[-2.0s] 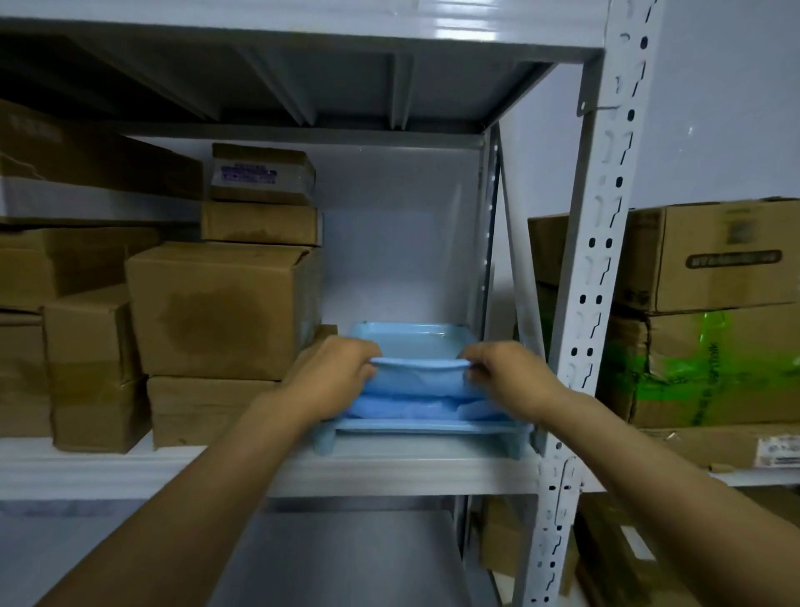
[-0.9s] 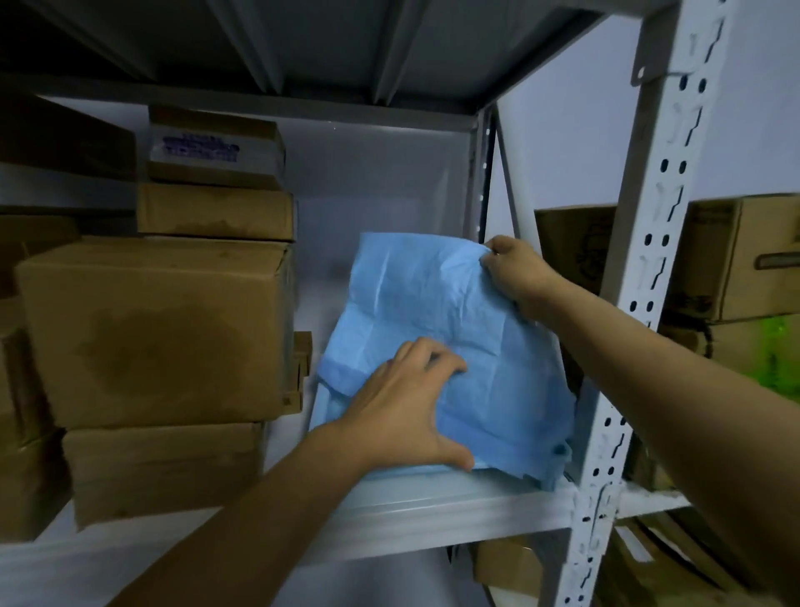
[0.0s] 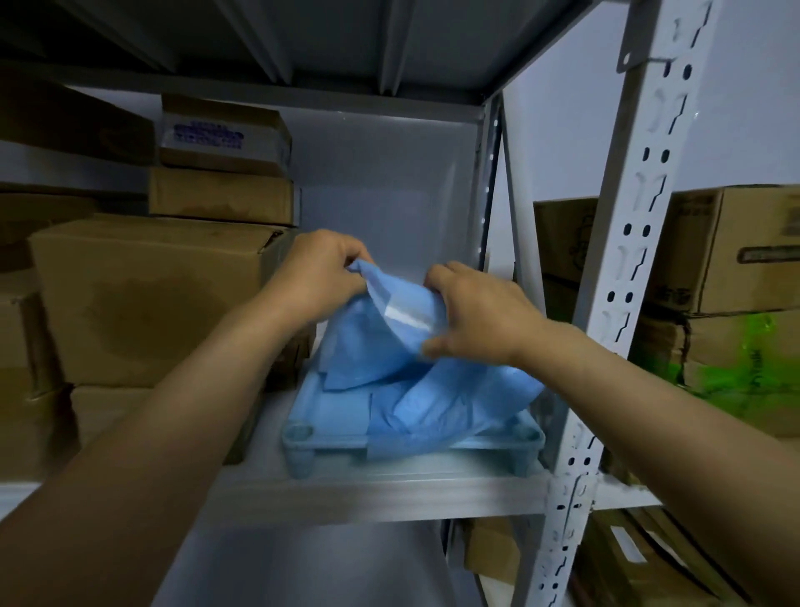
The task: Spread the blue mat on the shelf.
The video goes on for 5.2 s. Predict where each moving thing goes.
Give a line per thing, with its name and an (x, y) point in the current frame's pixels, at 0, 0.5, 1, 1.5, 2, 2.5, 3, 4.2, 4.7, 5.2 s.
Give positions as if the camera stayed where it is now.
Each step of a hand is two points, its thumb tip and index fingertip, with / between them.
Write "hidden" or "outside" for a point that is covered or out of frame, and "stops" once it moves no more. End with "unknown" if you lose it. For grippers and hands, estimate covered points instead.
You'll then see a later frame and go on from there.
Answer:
blue and white mat: (412, 363) (427, 317) (415, 313) (433, 324) (419, 321) (406, 339) (397, 359) (376, 363) (380, 373) (385, 349)
left hand: (359, 278)/(372, 281) (350, 190)/(346, 213) (292, 106)/(301, 125) (335, 105)/(299, 57) (387, 189)/(347, 82) (377, 259)/(358, 209) (363, 312)/(350, 292) (473, 373)/(475, 369) (460, 456)/(484, 403) (475, 404)/(456, 372)
right hand: (416, 341)/(429, 298) (444, 272)/(463, 295) (526, 245)/(535, 245) (578, 146)/(558, 135) (490, 177)/(477, 158) (438, 255)/(438, 250) (413, 318)/(420, 305) (490, 305)/(512, 334) (523, 372)/(511, 363) (534, 332)/(528, 327)

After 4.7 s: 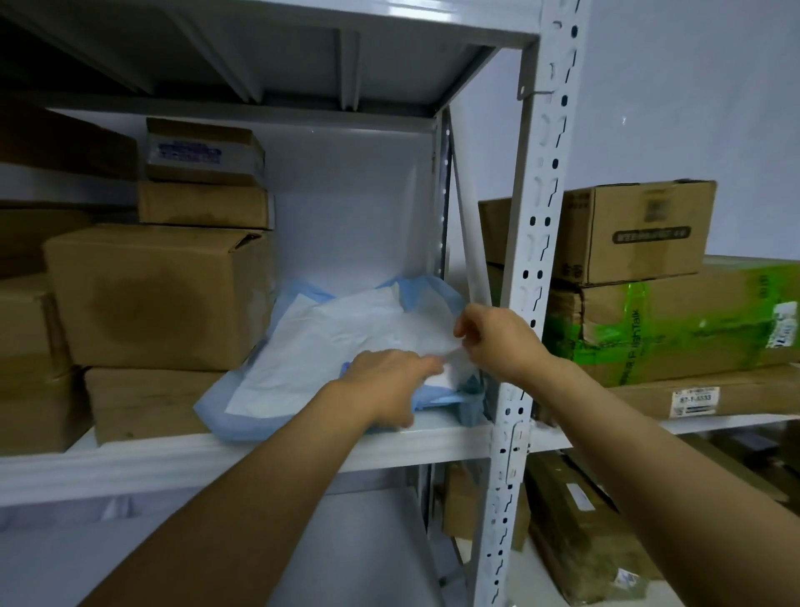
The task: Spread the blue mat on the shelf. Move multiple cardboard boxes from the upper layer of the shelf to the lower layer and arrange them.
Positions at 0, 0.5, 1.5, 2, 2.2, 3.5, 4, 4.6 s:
blue and white mat: (350, 350) (353, 329) (372, 360) (368, 373) stops
large stained cardboard box: (160, 298) (160, 298) (160, 298) (160, 298) (160, 298) (391, 297) (390, 309) (384, 309)
left hand: (413, 408)/(434, 367) (414, 357)/(406, 340) (317, 422)/(311, 403) (117, 326)/(135, 303) (23, 286)/outside (334, 242)/(335, 261) (364, 304)/(347, 283) (330, 284)/(322, 271)
right hand: (463, 339)/(454, 333) (468, 305)/(465, 302) (463, 405)/(456, 401) (299, 320)/(309, 307) (247, 291)/(250, 316) (410, 245)/(405, 272) (399, 278)/(426, 258) (390, 251)/(403, 230)

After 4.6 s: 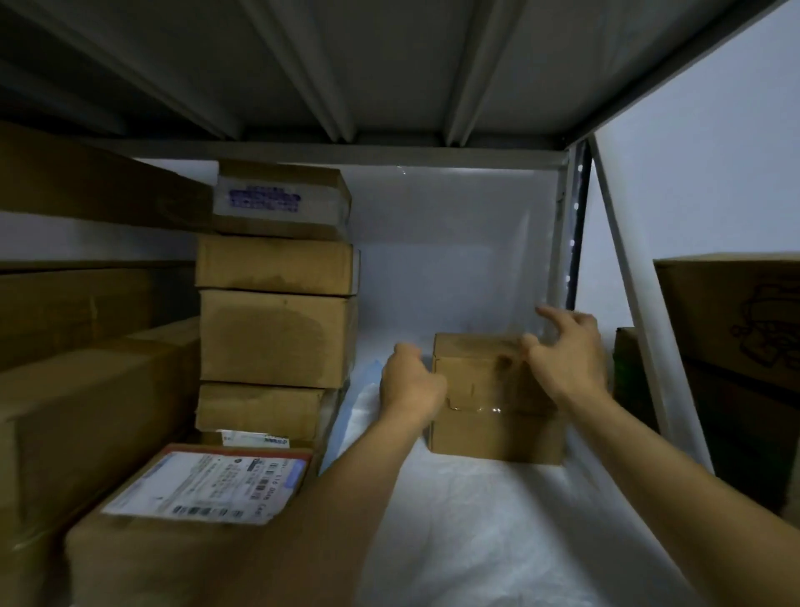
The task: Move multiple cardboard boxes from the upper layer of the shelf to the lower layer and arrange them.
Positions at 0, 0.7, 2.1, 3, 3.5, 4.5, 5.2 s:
small box with purple-printed tape: (281, 200) (281, 200) (353, 183) (547, 178) (621, 285) (546, 472) (529, 503)
shallow plain cardboard box: (276, 265) (276, 265) (272, 271) (396, 227) (501, 328) (506, 333) (506, 333)
left hand: (430, 375)/(419, 354) (218, 174)/(248, 207) (230, 237)/(224, 265) (347, 170)/(350, 196) (476, 295)/(448, 308) (507, 443)/(502, 438) (401, 410)/(400, 411)
right hand: (519, 334)/(535, 304) (357, 185)/(374, 224) (398, 181)/(384, 205) (602, 194)/(568, 203) (688, 288)/(649, 291) (569, 442)/(573, 430) (490, 404)/(486, 400)

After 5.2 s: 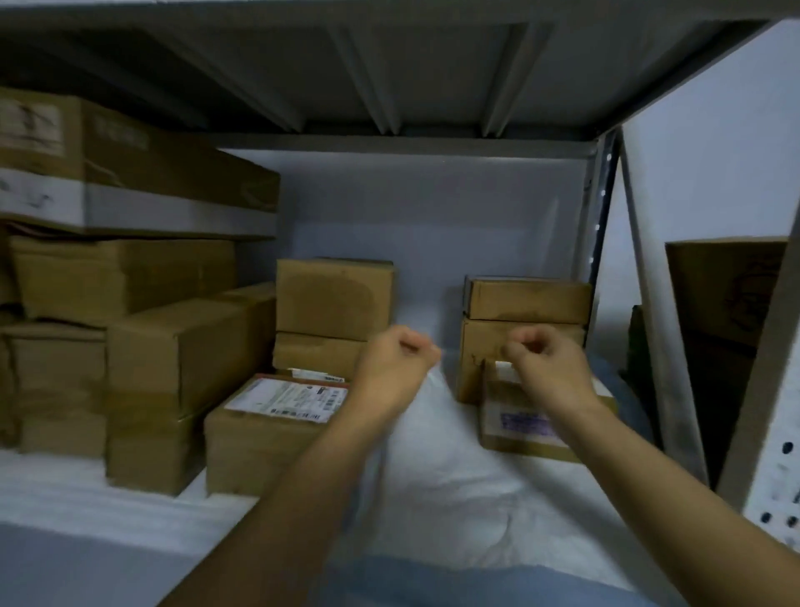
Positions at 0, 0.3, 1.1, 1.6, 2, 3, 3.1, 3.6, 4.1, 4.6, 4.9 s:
box with red-edged shipping label: (272, 432) (272, 432) (294, 441) (291, 388) (523, 402) (574, 446) (575, 448) (565, 453) (557, 437) stops
left hand: (435, 348)/(435, 347) (275, 360)/(277, 369) (240, 425)/(238, 401) (220, 415)/(202, 398) (350, 430)/(356, 438) (556, 553)/(506, 391) (552, 562)/(502, 386) (535, 554)/(510, 394) (505, 484)/(473, 367) (285, 283)/(262, 266) (283, 252)/(262, 250)
right hand: (507, 346)/(503, 344) (362, 387)/(366, 410) (334, 401)/(355, 424) (329, 379)/(355, 360) (579, 371)/(562, 378) (636, 400)/(622, 382) (637, 399)/(616, 389) (596, 413)/(596, 405) (552, 353)/(556, 366) (415, 258)/(418, 302) (399, 246)/(414, 310)

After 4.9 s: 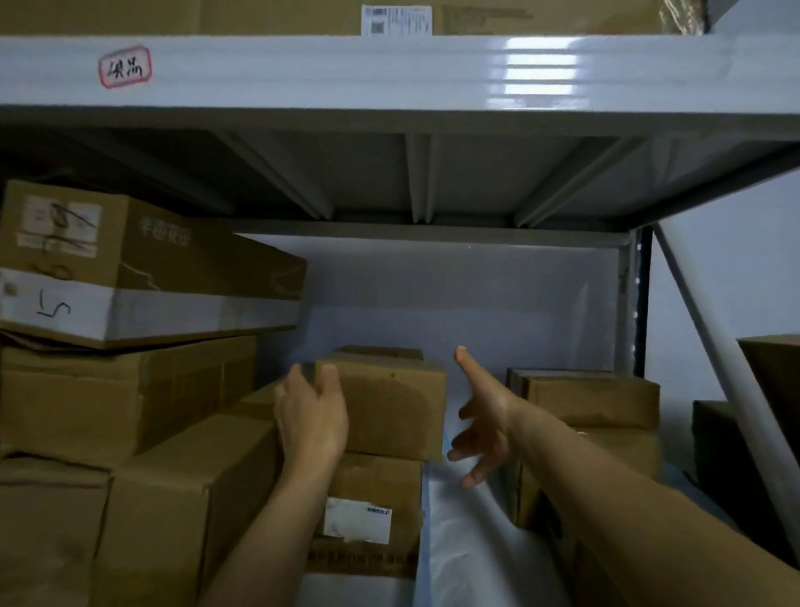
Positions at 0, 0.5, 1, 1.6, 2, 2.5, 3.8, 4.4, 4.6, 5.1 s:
medium plain cardboard box: (381, 407) (441, 353) (607, 327) (599, 345) (596, 344) (603, 347) stops
box with green tape and red logo: hidden hidden (356, 386) (356, 386) (356, 386) (356, 386) (461, 363) (654, 436) (645, 452) (636, 464)
left hand: (323, 360)/(292, 353) (375, 319)/(364, 304) (543, 321)/(538, 289) (553, 394)/(525, 347) (535, 394)/(520, 345) (435, 345)/(430, 330) (357, 317)/(393, 331) (625, 459)/(580, 403) (600, 476)/(561, 421) (585, 477)/(547, 433)
right hand: (452, 348)/(459, 416) (487, 311)/(475, 346) (651, 285)/(640, 315) (640, 300)/(641, 343) (643, 312)/(647, 347) (568, 285)/(590, 270) (507, 325)/(500, 349) (728, 399)/(712, 433) (705, 414)/(684, 434) (689, 427)/(687, 456)

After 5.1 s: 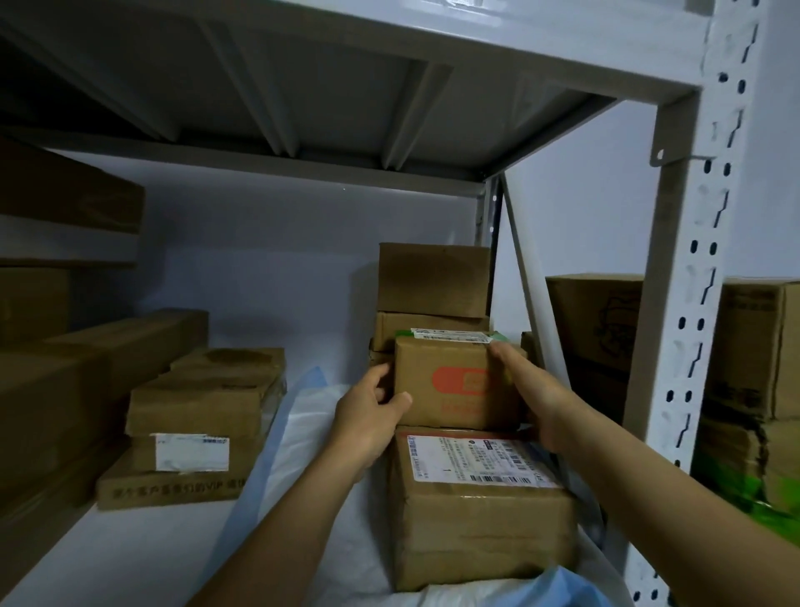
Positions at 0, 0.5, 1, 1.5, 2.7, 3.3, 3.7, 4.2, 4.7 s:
worn box with small white label: (202, 419) (202, 419) (203, 421) (218, 362) (286, 336) (307, 241) (500, 226) (559, 263) (550, 291)
flat box with printed VIP text: (169, 488) (169, 488) (169, 488) (169, 488) (180, 490) (160, 381) (359, 331) (467, 333) (431, 346)
left hand: (408, 390)/(387, 358) (208, 378)/(200, 360) (168, 400)/(145, 402) (141, 367)/(147, 367) (238, 496)/(273, 413) (253, 365)/(223, 260) (431, 336)/(424, 285) (500, 337)/(503, 304) (477, 323)/(466, 306)
right hand: (488, 343)/(491, 369) (337, 321)/(334, 330) (261, 377)/(250, 406) (247, 342)/(262, 365) (315, 325)/(307, 351) (366, 248)/(333, 261) (574, 224)/(523, 235) (650, 257)/(601, 267) (635, 292)/(591, 300)

